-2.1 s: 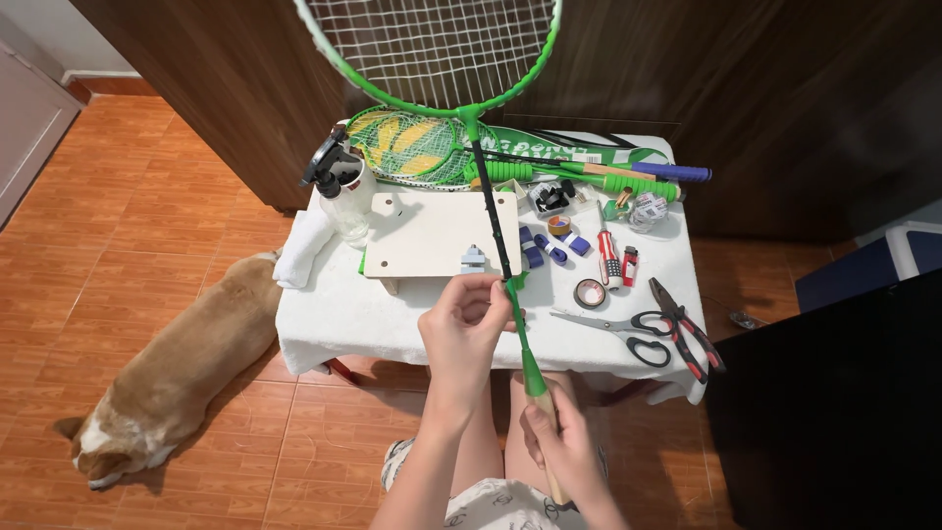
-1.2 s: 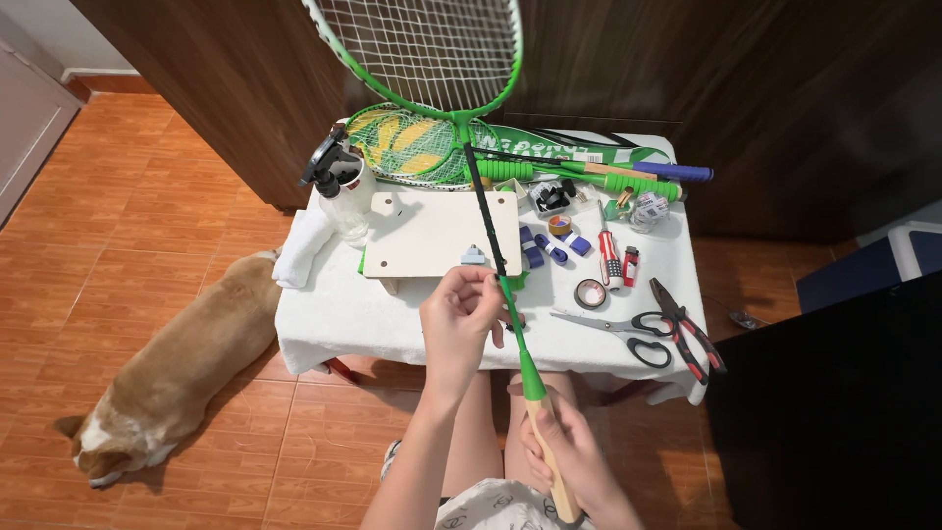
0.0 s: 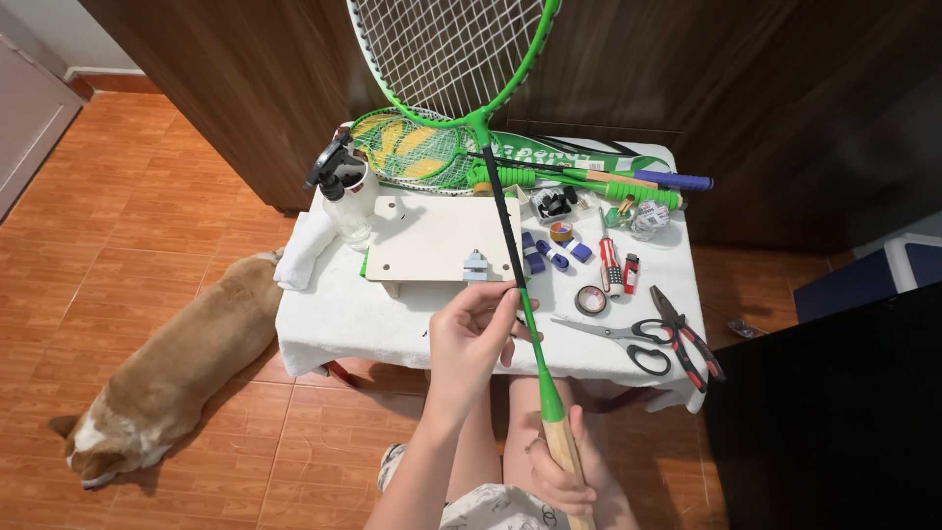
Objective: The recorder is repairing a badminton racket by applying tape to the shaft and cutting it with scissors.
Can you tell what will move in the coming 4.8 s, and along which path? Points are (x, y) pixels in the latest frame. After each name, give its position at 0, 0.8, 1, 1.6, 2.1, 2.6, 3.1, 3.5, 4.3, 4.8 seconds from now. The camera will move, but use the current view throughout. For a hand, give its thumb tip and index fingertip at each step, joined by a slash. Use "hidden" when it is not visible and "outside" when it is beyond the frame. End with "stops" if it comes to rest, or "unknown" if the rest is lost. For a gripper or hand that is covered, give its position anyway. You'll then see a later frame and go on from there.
green badminton racket with taped shaft and bare wooden handle: (496, 185) (483, 188) (500, 186) (496, 190) (521, 190) (504, 197) (529, 194) (515, 203) (523, 209) (490, 211)
left hand: (515, 298)/(521, 289) (499, 287)/(501, 296) (507, 296)/(518, 285) (510, 288)/(506, 290) (518, 301)/(531, 285) (510, 290)/(511, 294) (522, 302)/(530, 282) (530, 309)/(523, 298) (519, 309)/(529, 310) (496, 283)/(499, 285)
right hand: (583, 410)/(530, 420) (567, 417)/(521, 399) (574, 414)/(522, 399) (548, 412)/(529, 397) (591, 416)/(528, 415) (555, 418)/(526, 394) (586, 411)/(529, 405) (583, 417)/(526, 413) (576, 447)/(528, 387) (564, 408)/(537, 386)

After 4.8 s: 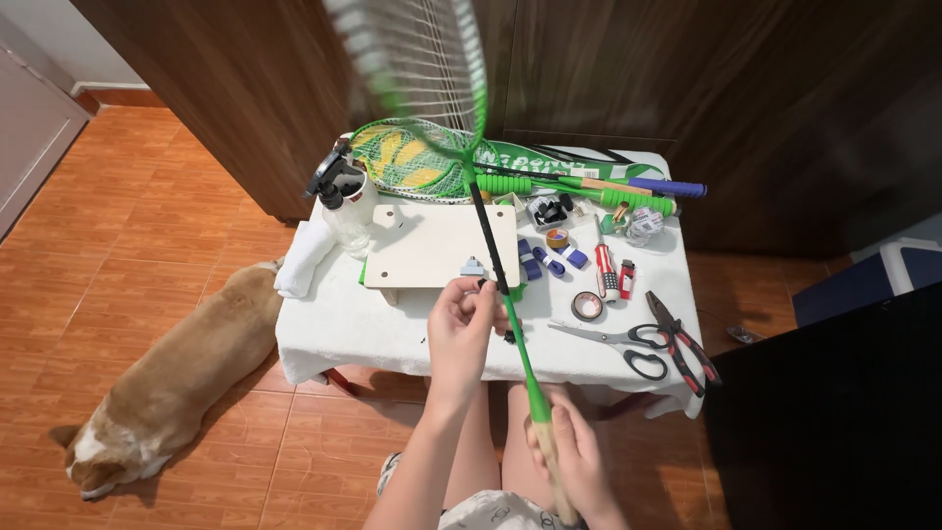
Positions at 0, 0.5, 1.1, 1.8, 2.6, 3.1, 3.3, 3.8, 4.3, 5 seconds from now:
green badminton racket with taped shaft and bare wooden handle: (483, 215) (521, 213) (563, 200) (590, 198) (593, 199) (584, 200) (577, 207) (577, 202) (588, 193) (577, 198)
left hand: (489, 286)/(491, 288) (499, 293)/(495, 285) (504, 339)/(503, 330) (493, 338)/(492, 334) (515, 334)/(505, 313) (492, 336)/(496, 326) (468, 325)/(468, 311) (417, 335)/(416, 321) (457, 349)/(459, 334) (460, 356)/(462, 339)
right hand: (558, 409)/(532, 389) (578, 420)/(534, 408) (594, 419)/(557, 413) (610, 425)/(575, 416) (618, 427)/(581, 412) (617, 422)/(579, 408) (615, 427)/(577, 410) (616, 423)/(577, 409) stops

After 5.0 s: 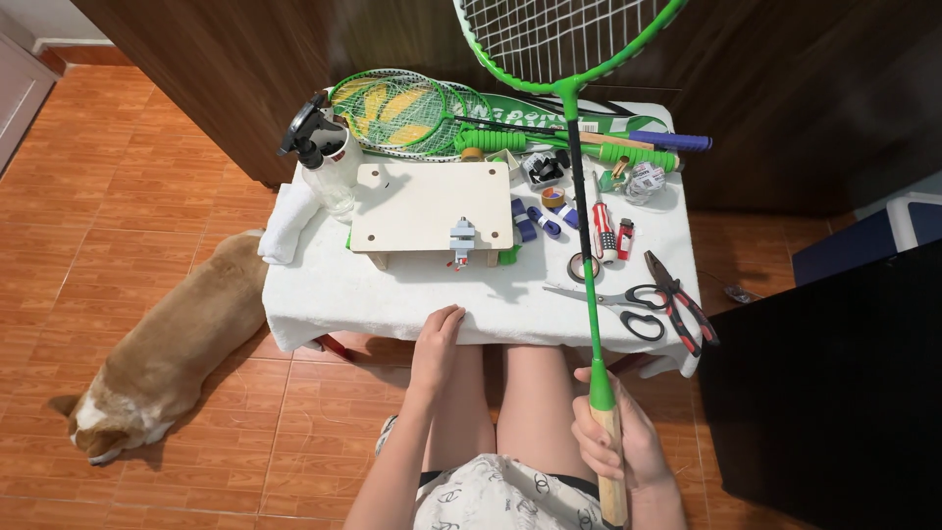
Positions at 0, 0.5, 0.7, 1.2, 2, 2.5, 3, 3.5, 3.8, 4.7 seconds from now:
green badminton racket with taped shaft and bare wooden handle: (577, 159) (580, 159) (586, 163) (576, 156) (568, 160) (561, 161) (562, 162) (565, 161) (566, 162) (525, 124)
left hand: (457, 326)/(459, 309) (498, 304)/(497, 295) (494, 306)/(494, 301) (475, 288)/(474, 271) (489, 304)/(487, 294) (487, 303)/(482, 288) (487, 298)/(486, 296) (500, 308)/(495, 302) (511, 303)/(503, 280) (527, 224)/(525, 207)
right hand: (619, 387)/(579, 373) (620, 386)/(582, 370) (625, 385)/(585, 372) (613, 376)/(574, 361) (606, 375)/(567, 361) (603, 375)/(565, 362) (605, 374)/(564, 361) (607, 374)/(566, 361) (603, 375)/(565, 362) (536, 339)/(533, 308)

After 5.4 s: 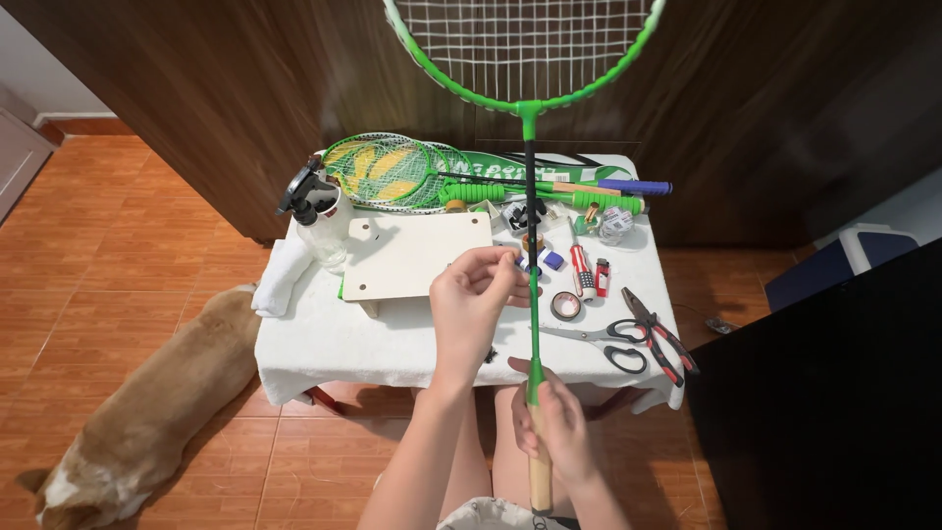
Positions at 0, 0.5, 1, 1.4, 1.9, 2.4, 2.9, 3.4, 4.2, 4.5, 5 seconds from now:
green badminton racket with taped shaft and bare wooden handle: (530, 174) (524, 176) (510, 179) (524, 180) (517, 185) (500, 196) (513, 181) (482, 191) (507, 206) (528, 208) (541, 211)
black-handled scissors: (599, 336) (599, 336) (599, 336) (599, 336) (599, 336) (599, 336) (599, 336) (599, 336) (628, 386) (623, 370) (622, 366)
left hand: (511, 259)/(518, 255) (525, 275)/(519, 261) (518, 271)/(518, 269) (526, 286)/(527, 261) (528, 284)/(512, 281) (516, 290)/(501, 292) (535, 323)/(560, 334) (491, 313)/(506, 339) (507, 324)/(528, 301) (512, 327)/(528, 310) (508, 329)/(523, 311)
right hand: (544, 383)/(513, 364) (538, 383)/(522, 357) (558, 393)/(523, 386) (559, 393)/(525, 380) (548, 399)/(528, 379) (570, 407)/(533, 413) (560, 392)/(525, 384) (635, 352)/(629, 331) (705, 420)/(677, 444) (655, 408)/(674, 420) (681, 391)/(675, 418)

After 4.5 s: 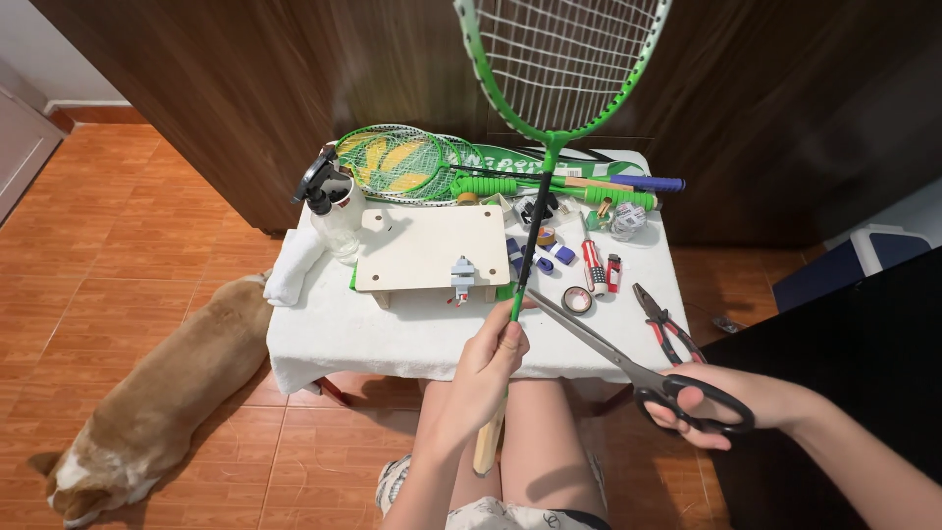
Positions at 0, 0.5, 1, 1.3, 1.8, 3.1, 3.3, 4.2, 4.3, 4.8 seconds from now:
green badminton racket with taped shaft and bare wooden handle: (539, 205) (552, 208) (570, 228) (569, 223) (585, 238) (508, 189) (507, 189) (502, 207) stops
black-handled scissors: (630, 368) (630, 364) (639, 368) (642, 372) (638, 371) (599, 332) stops
left hand: (520, 323)/(536, 307) (516, 325)/(531, 308) (506, 336)/(526, 306) (506, 330)/(522, 308) (503, 334)/(511, 304) (510, 324)/(547, 311) (524, 316)/(547, 295) (518, 293)/(507, 290) (517, 294)/(509, 299) (515, 294)/(517, 296)
right hand: (662, 407)/(679, 419) (689, 390)/(680, 417) (685, 385)/(705, 417) (662, 408)/(688, 413) (673, 403)/(690, 420) (606, 353)/(617, 332) (560, 383)/(539, 364) (521, 403)/(544, 369) (524, 407)/(546, 375) (569, 433)/(529, 407)

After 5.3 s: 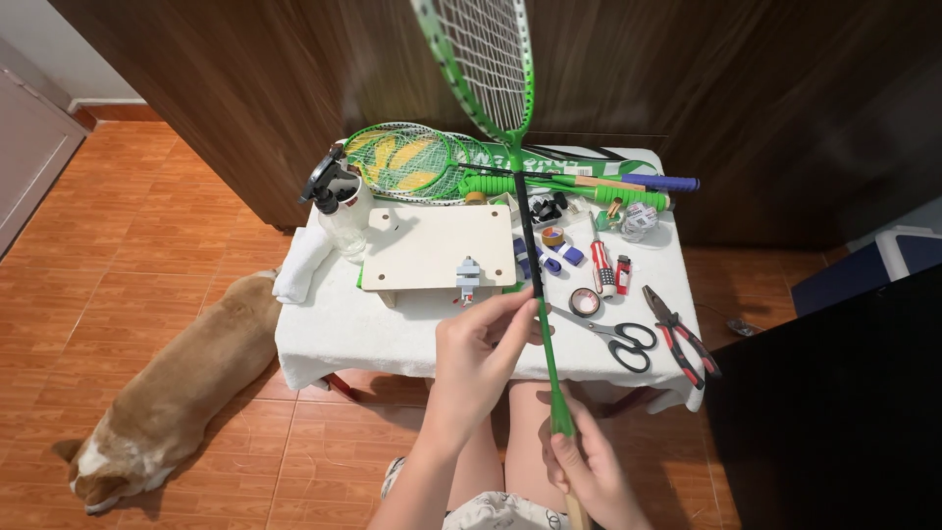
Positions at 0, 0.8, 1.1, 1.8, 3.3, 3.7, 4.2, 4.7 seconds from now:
green badminton racket with taped shaft and bare wooden handle: (525, 205) (513, 220) (538, 212) (508, 216) (509, 222) (522, 233) (494, 216) (527, 226)
left hand: (532, 313)/(533, 289) (526, 312)/(526, 323) (539, 326)/(550, 303) (524, 300)/(520, 307) (522, 308)/(521, 319) (533, 313)/(535, 326) (504, 324)/(541, 375) (500, 330)/(508, 376)
right hand: (556, 436)/(542, 397) (604, 450)/(555, 455) (613, 440)/(545, 413) (575, 420)/(535, 396) (585, 437)/(565, 454) (572, 448)/(570, 465) (569, 402)/(528, 406) (548, 301)/(516, 293)

